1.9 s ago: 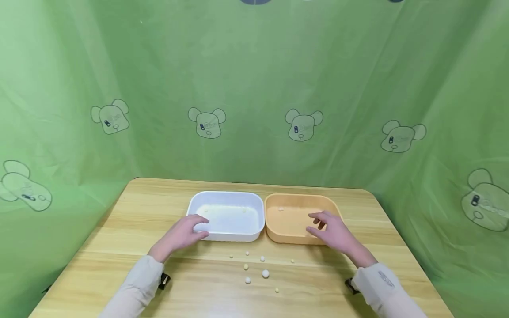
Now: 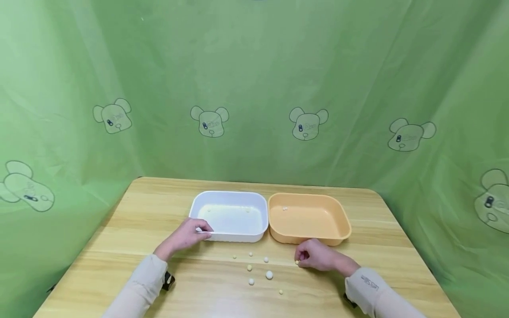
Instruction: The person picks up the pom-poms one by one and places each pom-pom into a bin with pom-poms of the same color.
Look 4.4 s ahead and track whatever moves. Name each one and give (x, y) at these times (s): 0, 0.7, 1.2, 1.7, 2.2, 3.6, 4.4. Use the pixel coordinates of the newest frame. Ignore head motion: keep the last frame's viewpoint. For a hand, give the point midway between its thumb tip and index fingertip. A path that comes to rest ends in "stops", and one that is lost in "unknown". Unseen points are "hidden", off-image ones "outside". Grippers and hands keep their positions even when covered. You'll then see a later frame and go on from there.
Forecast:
small yellow pom-pom: (297, 262) (288, 252) (279, 234) (267, 221) (259, 215) (253, 210) (240, 213)
right hand: (309, 261) (301, 252) (293, 235) (280, 222) (273, 216) (267, 210) (287, 240)

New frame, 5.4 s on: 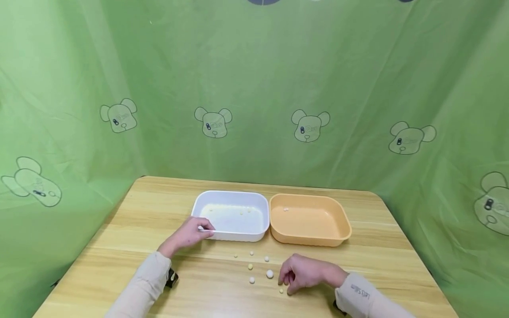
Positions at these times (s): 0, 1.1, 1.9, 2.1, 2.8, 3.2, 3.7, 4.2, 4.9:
small yellow pom-pom: (281, 291) (284, 277) (276, 230) (271, 224) (263, 214) (262, 210) (253, 213) (242, 216) (242, 216)
right hand: (297, 287) (296, 277) (288, 231) (283, 225) (277, 214) (276, 210) (274, 209) (270, 230) (264, 262)

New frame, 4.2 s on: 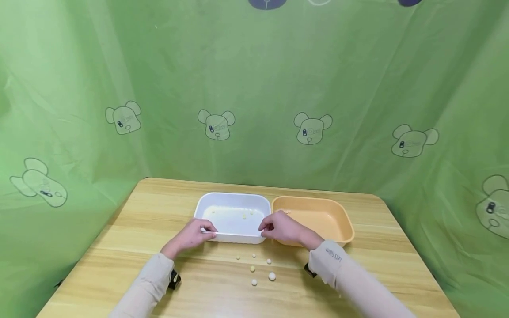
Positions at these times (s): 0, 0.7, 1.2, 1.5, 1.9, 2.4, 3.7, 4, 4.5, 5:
medium yellow pom-pom: (253, 269) (253, 269) (252, 268) (253, 270) (253, 268) (253, 258) (261, 233) (263, 230) (263, 225) (266, 219)
right hand: (273, 231) (266, 264) (264, 269) (264, 270) (265, 267) (265, 257) (273, 234) (275, 232) (275, 226) (277, 221)

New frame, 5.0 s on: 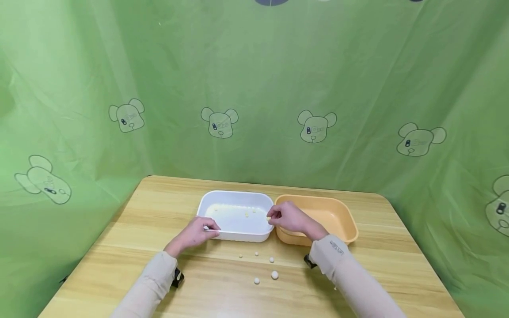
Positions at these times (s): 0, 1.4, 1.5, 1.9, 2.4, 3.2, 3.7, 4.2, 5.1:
medium yellow pom-pom: (269, 218) (262, 212) (262, 212) (262, 211) (255, 214) stops
right hand: (280, 220) (275, 213) (275, 213) (275, 212) (278, 209) (288, 222) (270, 245) (256, 254) (254, 256)

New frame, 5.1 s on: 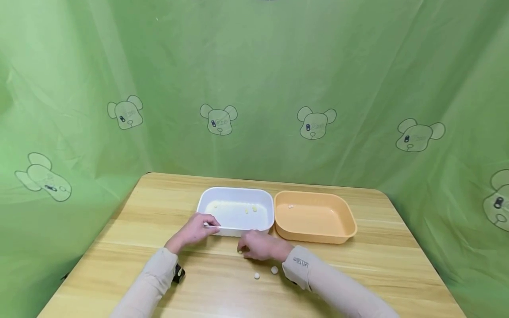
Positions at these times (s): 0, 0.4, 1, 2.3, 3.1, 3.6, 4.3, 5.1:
tiny yellow pom-pom: (240, 253) (241, 254) (240, 255) (255, 247) (263, 228) (262, 220) (251, 214) (244, 210)
right hand: (254, 253) (254, 254) (253, 255) (267, 246) (277, 229) (274, 221) (264, 214) (257, 211)

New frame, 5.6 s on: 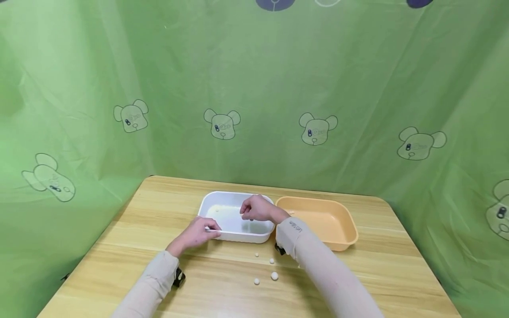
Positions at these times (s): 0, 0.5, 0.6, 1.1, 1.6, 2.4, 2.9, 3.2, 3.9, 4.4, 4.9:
tiny yellow pom-pom: (241, 215) (238, 215) (239, 216) (241, 222) (244, 227) stops
left hand: (235, 233) (234, 233) (234, 233) (234, 233) (235, 234) (242, 230) (258, 242) (262, 256) (271, 283) stops
right hand: (255, 216) (252, 216) (252, 215) (257, 217) (276, 218) (311, 230) (323, 240) (327, 241) (331, 244) stops

